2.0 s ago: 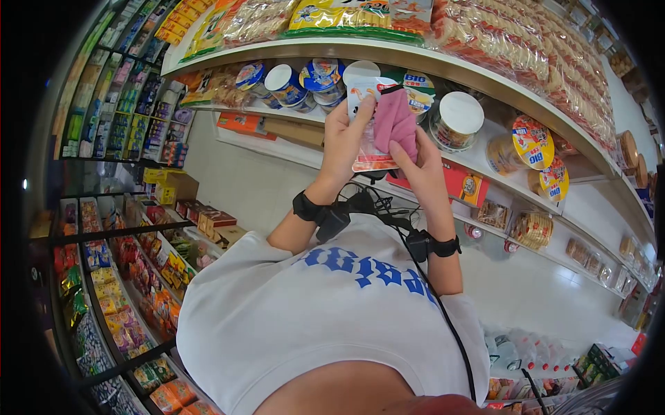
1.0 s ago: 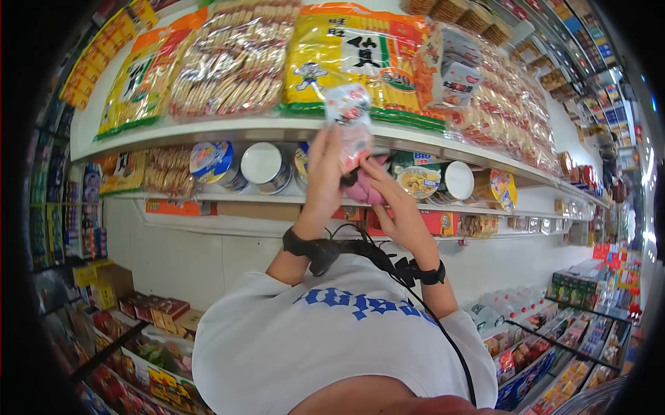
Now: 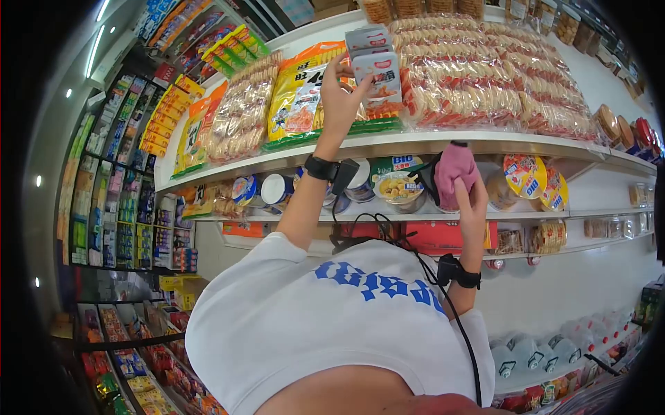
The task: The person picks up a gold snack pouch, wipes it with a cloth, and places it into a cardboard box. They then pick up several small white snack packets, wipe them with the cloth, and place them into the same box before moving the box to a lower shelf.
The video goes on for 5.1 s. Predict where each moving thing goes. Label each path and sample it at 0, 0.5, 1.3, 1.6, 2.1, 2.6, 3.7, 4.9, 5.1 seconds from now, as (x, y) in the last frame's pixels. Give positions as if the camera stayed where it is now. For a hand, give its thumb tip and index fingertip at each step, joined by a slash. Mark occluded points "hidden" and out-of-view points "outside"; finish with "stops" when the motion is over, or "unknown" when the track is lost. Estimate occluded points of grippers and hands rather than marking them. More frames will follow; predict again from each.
pink cloth with black trim: (453, 174) (457, 155) (410, 130) (453, 121) (387, 117) (404, 133) (378, 147) (346, 185) (387, 140)
small white snack packet: (377, 80) (359, 68) (388, 130) (375, 117) (396, 114) (391, 103) (359, 116) (305, 138) (293, 143)
left hand: (371, 78)/(354, 59) (340, 68)/(326, 58) (379, 119)/(388, 98) (361, 113)/(365, 87) (352, 104)/(388, 99) (372, 102)/(370, 82) (334, 87)/(377, 80) (315, 139)/(328, 152) (283, 136)/(300, 135)
right hand: (457, 180)/(458, 162) (462, 164)/(467, 151) (403, 139)/(408, 123) (440, 134)/(452, 121) (378, 139)/(371, 102) (400, 136)/(407, 120) (374, 170)/(363, 135) (356, 188)/(337, 167) (384, 143)/(392, 119)

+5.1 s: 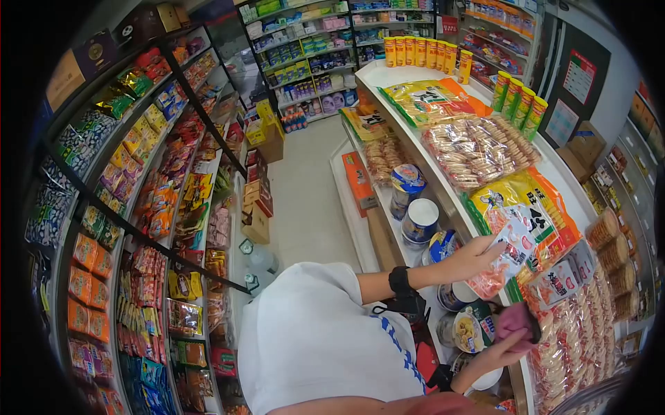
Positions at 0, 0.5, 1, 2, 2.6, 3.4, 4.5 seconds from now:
pink cloth with black trim: (515, 326) (509, 331) (517, 360) (506, 385) (531, 350) (543, 346) (530, 376)
small white snack packet: (501, 258) (527, 302) (511, 334) (516, 230) stops
small white snack packet: (556, 282) hidden hidden (557, 288) (514, 343) hidden (551, 359)
left hand: (505, 247)/(505, 256) (508, 312)/(511, 306) (501, 327)/(505, 320) (563, 284)/(574, 266) (537, 342)/(545, 332) (533, 322)/(539, 342) (531, 366)/(568, 335)
right hand: (514, 326)/(531, 321) (517, 328)/(524, 323) (524, 354)/(532, 351) (511, 390)/(519, 386) (537, 356)/(539, 350) (533, 338)/(553, 336) (531, 373)/(536, 368)

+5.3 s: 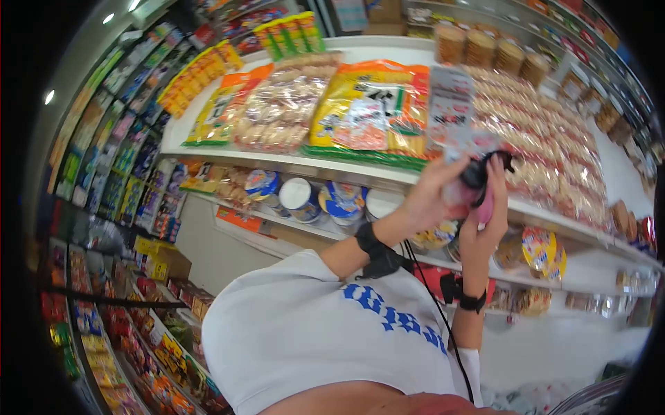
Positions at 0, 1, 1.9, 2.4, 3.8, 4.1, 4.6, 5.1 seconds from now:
pink cloth with black trim: (482, 185) (475, 203) (501, 231) (492, 228) (485, 219) (495, 214) (493, 192) (490, 213)
small white snack packet: (470, 166) (469, 169) (454, 195) (370, 123) (363, 126) stops
small white snack packet: (449, 122) (449, 122) (449, 122) (449, 122) (464, 194) (468, 191) (479, 194) (475, 197)
left hand: (455, 156)/(471, 154) (471, 168)/(479, 164) (439, 192)/(438, 190) (388, 113)/(382, 99) (481, 170)/(483, 161) (472, 175)/(480, 170) (481, 187)/(495, 202) (482, 177)/(487, 143)
right hand: (478, 200)/(492, 165) (477, 199)/(486, 183) (487, 222)/(506, 219) (480, 223)/(491, 210) (463, 218)/(468, 213) (489, 207)/(490, 202) (484, 191)/(501, 167) (484, 211)/(482, 199)

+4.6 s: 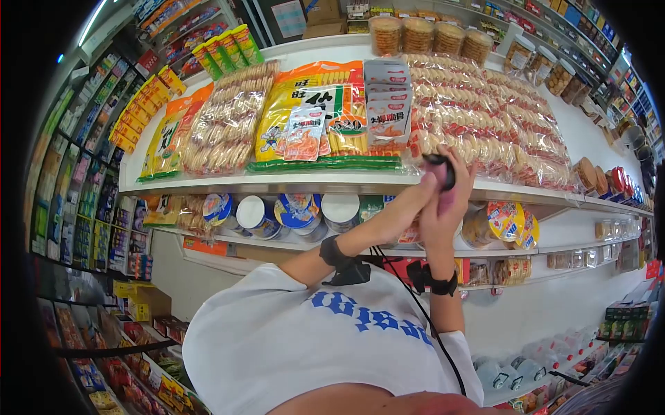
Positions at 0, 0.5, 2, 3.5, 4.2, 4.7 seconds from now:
pink cloth with black trim: (443, 178) (444, 199) (445, 194) (392, 198) (375, 226) (418, 230)
small white snack packet: (303, 133) (303, 133) (303, 133) (303, 133) (299, 129) (282, 125)
small white snack packet: (430, 182) (426, 186) (408, 196) (350, 190) (347, 219) (385, 220)
left hand: (428, 175)/(447, 187) (428, 165)/(427, 130) (411, 150)/(425, 156) (330, 217)/(322, 185) (318, 142)/(299, 117) (271, 135)/(269, 121)
right hand: (433, 178)/(447, 151) (436, 198)/(433, 187) (425, 204)/(432, 190) (375, 202)/(384, 196) (359, 231)/(374, 223) (401, 234)/(413, 225)

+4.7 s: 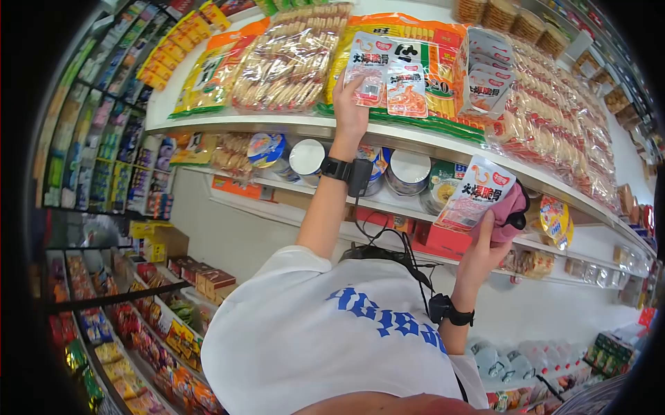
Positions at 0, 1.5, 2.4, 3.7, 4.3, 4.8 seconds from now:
pink cloth with black trim: (506, 214) (517, 196) (478, 185) (474, 191) (543, 179) (595, 177)
small white snack packet: (368, 70) (352, 71) (395, 83) stops
small white snack packet: (477, 196) (477, 188) (450, 177) (449, 156) (497, 162) (546, 117)
left hand: (359, 77)/(354, 62) (352, 78)/(350, 65) (438, 178)/(423, 133) (466, 136)/(461, 111) (516, 141)/(507, 118) (497, 91)/(497, 79)
right hand: (492, 214)/(500, 207) (507, 201)/(510, 192) (456, 196)/(473, 182) (469, 208)/(480, 170) (530, 190)/(532, 180) (588, 180)/(589, 172)

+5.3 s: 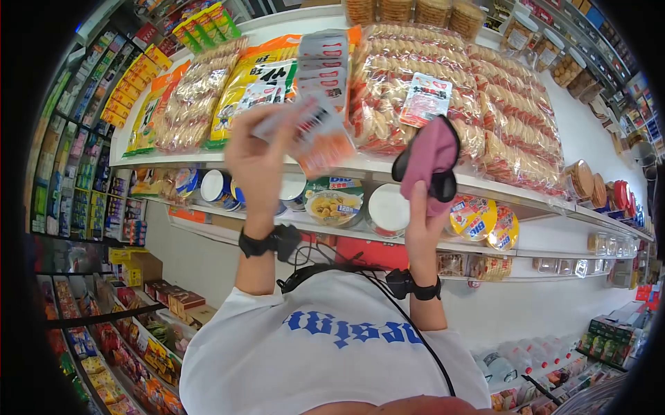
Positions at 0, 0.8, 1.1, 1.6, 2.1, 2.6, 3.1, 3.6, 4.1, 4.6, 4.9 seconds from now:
pink cloth with black trim: (431, 163) (225, 219) (213, 204) (205, 199) (277, 148) (310, 172) (360, 171) (352, 166) (345, 183) (352, 176) (366, 170)
small white snack packet: (312, 132) (213, 184) (206, 177) (202, 183) (239, 148) (280, 160) (210, 93) (206, 122) stops
left hand: (292, 120)/(280, 108) (176, 179)/(207, 153) (180, 168)/(203, 152) (191, 176)/(202, 165) (212, 181)/(217, 164) (249, 176)/(255, 164) (215, 105)/(212, 102) (243, 107)/(235, 95) (302, 92)/(284, 69) (294, 86)/(287, 79) (281, 77)/(269, 75)
right hand: (413, 183)/(420, 169) (236, 239)/(208, 206) (223, 217)/(203, 183) (202, 203)/(203, 164) (267, 163)/(278, 147) (293, 175)/(298, 160) (344, 175)/(351, 162) (349, 172)/(360, 153) (341, 188)/(351, 173) (351, 177)/(357, 164) (366, 174)/(369, 166)

